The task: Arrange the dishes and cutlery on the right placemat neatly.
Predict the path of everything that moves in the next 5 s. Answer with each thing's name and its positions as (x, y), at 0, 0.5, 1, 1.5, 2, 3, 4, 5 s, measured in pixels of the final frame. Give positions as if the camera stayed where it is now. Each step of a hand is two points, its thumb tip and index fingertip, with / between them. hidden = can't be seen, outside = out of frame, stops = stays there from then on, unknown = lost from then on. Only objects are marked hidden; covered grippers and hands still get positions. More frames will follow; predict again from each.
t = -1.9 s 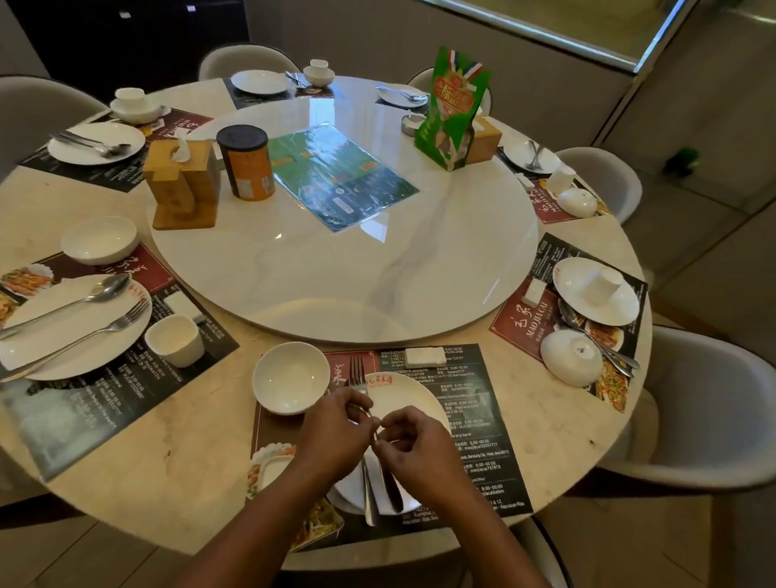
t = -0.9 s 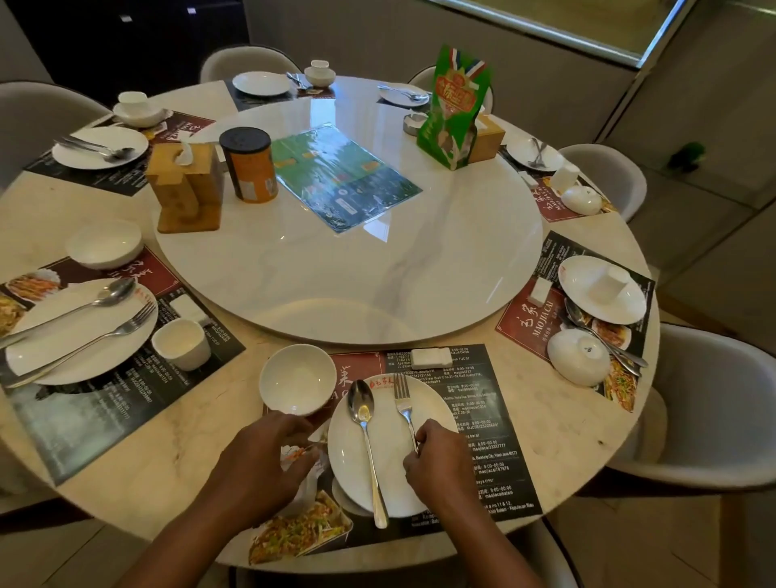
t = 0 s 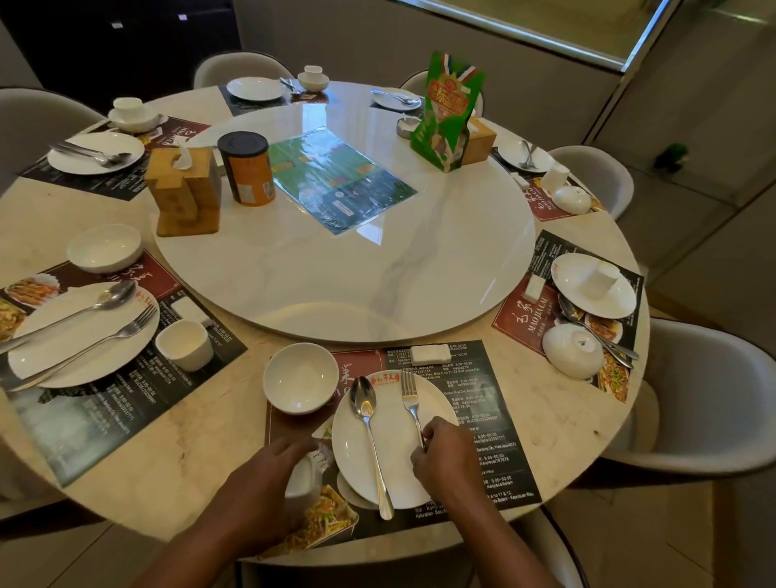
small white cup: (303, 478) (300, 475) (371, 421) (495, 369) (478, 362) stops
left hand: (321, 506)/(325, 431) (317, 501)/(313, 447) (382, 451)/(364, 395) (435, 404)/(417, 364) (442, 400)/(428, 365) (455, 378)/(439, 354) (455, 382)/(437, 352) (486, 347)/(471, 320)
right hand: (418, 446)/(422, 440) (400, 429)/(409, 408) (374, 457)/(389, 403) (494, 389)/(483, 338) (478, 383)/(465, 336) (479, 385)/(482, 343) (480, 382)/(481, 341) (573, 369)/(564, 351)

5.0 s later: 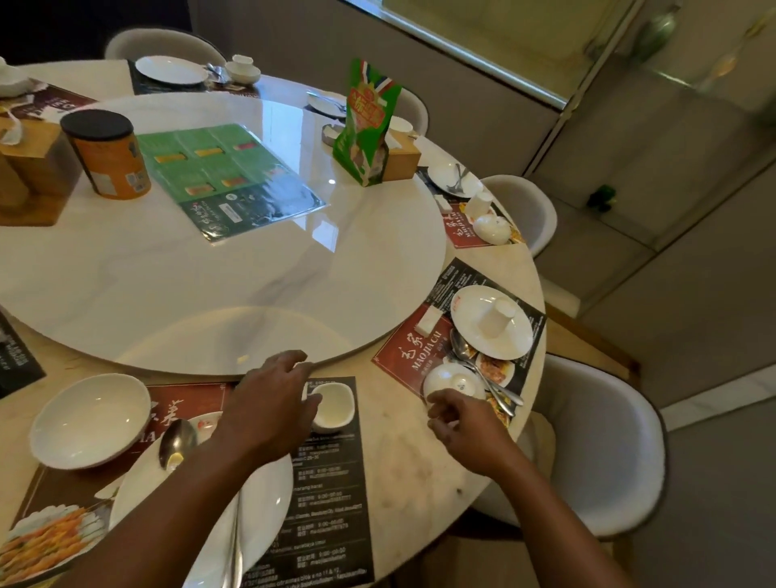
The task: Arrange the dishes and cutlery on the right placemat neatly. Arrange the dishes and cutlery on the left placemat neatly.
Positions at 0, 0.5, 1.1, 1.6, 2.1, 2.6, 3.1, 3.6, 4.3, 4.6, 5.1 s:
white bowl: (452, 383) (452, 383) (452, 383) (452, 399) (450, 376) (416, 362) (410, 360) (422, 351) stops
white chopstick rest: (429, 320) (429, 320) (429, 320) (429, 320) (429, 320) (430, 321) (430, 321) (430, 321) (460, 269) (448, 281) (445, 282)
left hand: (324, 394)/(318, 360) (467, 366)/(455, 346) (462, 355)/(447, 344) (461, 410)/(440, 377) (463, 396)/(442, 361) (411, 360)/(399, 360) (405, 360)/(392, 358) (408, 341)/(386, 341) (476, 336)/(459, 325) (476, 341)/(462, 329) (483, 345)/(467, 334)
right hand: (430, 422)/(426, 399) (533, 351)/(527, 342) (534, 349)/(528, 340) (478, 419)/(443, 371) (480, 388)/(444, 345) (430, 332)/(423, 326) (424, 330)/(414, 325) (440, 324)/(423, 310) (470, 275)/(455, 261) (458, 287)/(441, 273) (454, 287)/(437, 273)

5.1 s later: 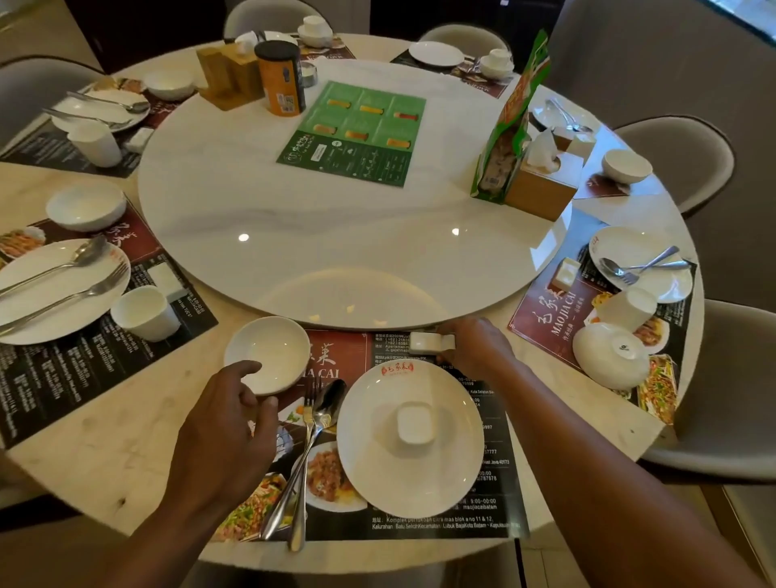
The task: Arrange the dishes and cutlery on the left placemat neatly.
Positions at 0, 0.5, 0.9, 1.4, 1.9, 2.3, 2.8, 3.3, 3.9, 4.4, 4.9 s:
small white cup: (415, 426) (415, 426) (415, 426) (415, 426) (415, 426) (415, 426) (418, 421) (481, 378) (490, 364) stops
metal spoon: (306, 455) (306, 455) (306, 455) (306, 455) (306, 455) (306, 455) (306, 455) (306, 455) (306, 455) (306, 455) (308, 437)
left hand: (276, 400)/(262, 362) (284, 420)/(269, 383) (290, 430)/(275, 392) (288, 437)/(275, 401) (298, 445)/(296, 425) (314, 450)/(310, 429) (365, 433)/(365, 396) (487, 369)/(466, 356) (420, 374)/(412, 345) (302, 426)/(298, 411) (314, 448)/(307, 452)
right hand: (438, 357)/(439, 327) (439, 357)/(439, 328) (441, 359)/(440, 329) (439, 357)/(438, 327) (458, 358)/(455, 349) (423, 458)/(426, 389) (401, 451)/(419, 383) (476, 411)/(503, 338) (479, 385)/(501, 341) (483, 380)/(516, 334) (346, 475)/(338, 467)

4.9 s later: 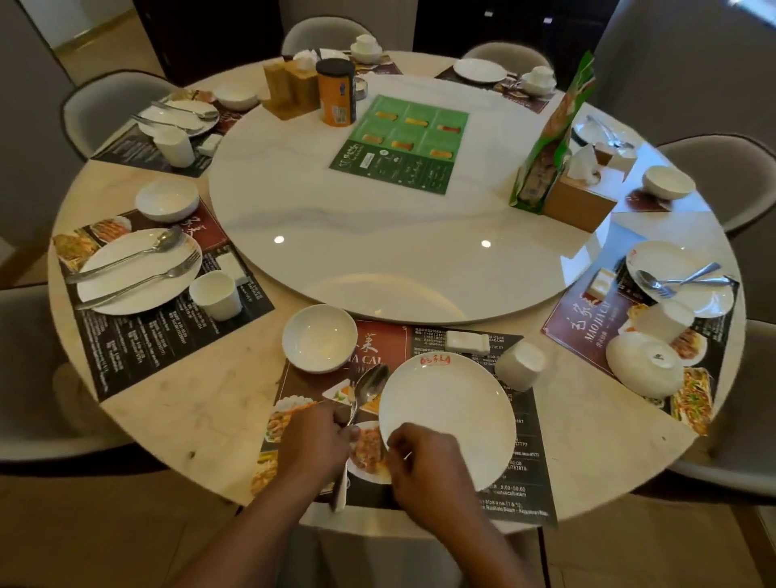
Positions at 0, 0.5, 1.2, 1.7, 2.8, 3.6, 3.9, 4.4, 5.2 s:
metal spoon: (353, 415) (325, 383) (389, 417) (421, 425) (432, 426) (395, 412) stops
metal fork: (342, 479) (348, 407) (461, 428) (482, 424) (486, 421) (448, 423) stops
white plate with red logo: (447, 421) (447, 421) (447, 421) (446, 424) (449, 423) (424, 419) (416, 414) stops
left hand: (360, 424)/(355, 425) (323, 398)/(322, 398) (397, 417)/(392, 401) (429, 423)/(423, 412) (440, 422)/(426, 405) (362, 407)/(359, 381) (356, 402)/(358, 377) (353, 402)/(356, 375) (352, 399)/(349, 375)
right hand: (390, 447)/(382, 440) (338, 435)/(352, 390) (452, 427)/(460, 399) (467, 413)/(469, 384) (467, 413)/(471, 383) (488, 429)/(490, 405) (482, 426)/(487, 402) (477, 423)/(483, 400) (485, 418)/(492, 404)

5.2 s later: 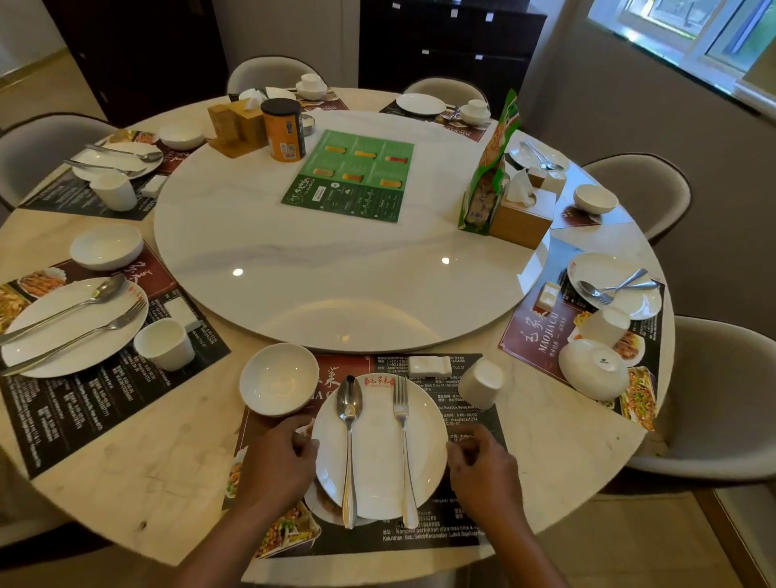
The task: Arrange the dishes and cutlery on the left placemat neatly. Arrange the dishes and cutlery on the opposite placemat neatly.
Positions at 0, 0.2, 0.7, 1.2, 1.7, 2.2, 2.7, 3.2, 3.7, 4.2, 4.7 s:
left hand: (316, 439)/(311, 414) (325, 421)/(320, 398) (376, 397)/(376, 379) (450, 404)/(453, 368) (465, 411)/(462, 369) (471, 413)/(466, 370) (476, 423)/(463, 371) (431, 440)/(414, 391) (527, 521)/(529, 481) (636, 403)/(618, 372) (600, 338)/(577, 320)
right hand: (450, 442)/(456, 426) (484, 413)/(518, 389) (474, 398)/(499, 360) (484, 400)/(486, 340) (474, 405)/(469, 345) (480, 404)/(472, 346) (476, 404)/(472, 349) (494, 435)/(508, 363) (639, 546)/(626, 526) (698, 376)/(686, 368) (643, 283)/(631, 272)

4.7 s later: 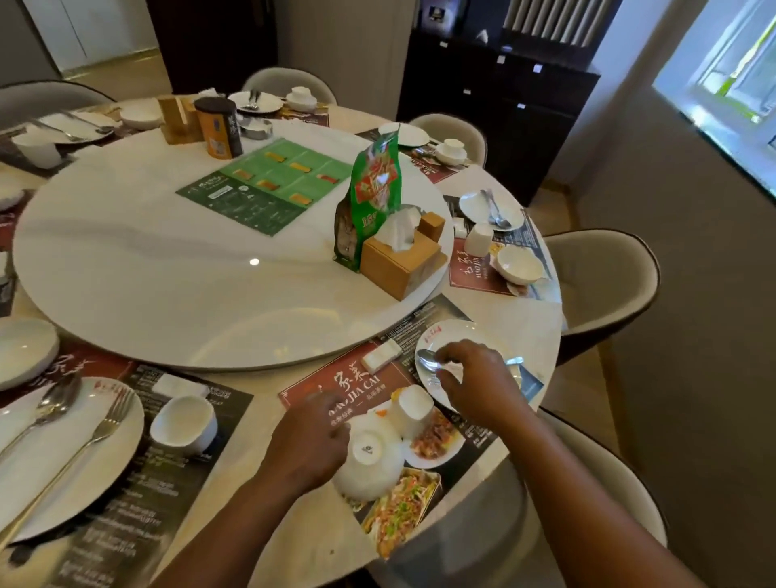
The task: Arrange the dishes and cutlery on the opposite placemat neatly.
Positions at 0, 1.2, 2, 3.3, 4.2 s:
white chopstick rest: (381, 355) (410, 328) stops
white bowl: (367, 457) (367, 457) (372, 446) (322, 396) (319, 393)
small white cup: (411, 411) (411, 411) (411, 411) (411, 411) (400, 398)
left hand: (351, 419)/(344, 390) (372, 368)/(357, 343) (417, 445)/(351, 401) (294, 397)/(285, 384) (291, 383)/(272, 371)
right hand: (439, 370)/(436, 353) (423, 307)/(426, 313) (408, 383)/(395, 367) (339, 366)/(328, 353) (409, 404)/(384, 374)

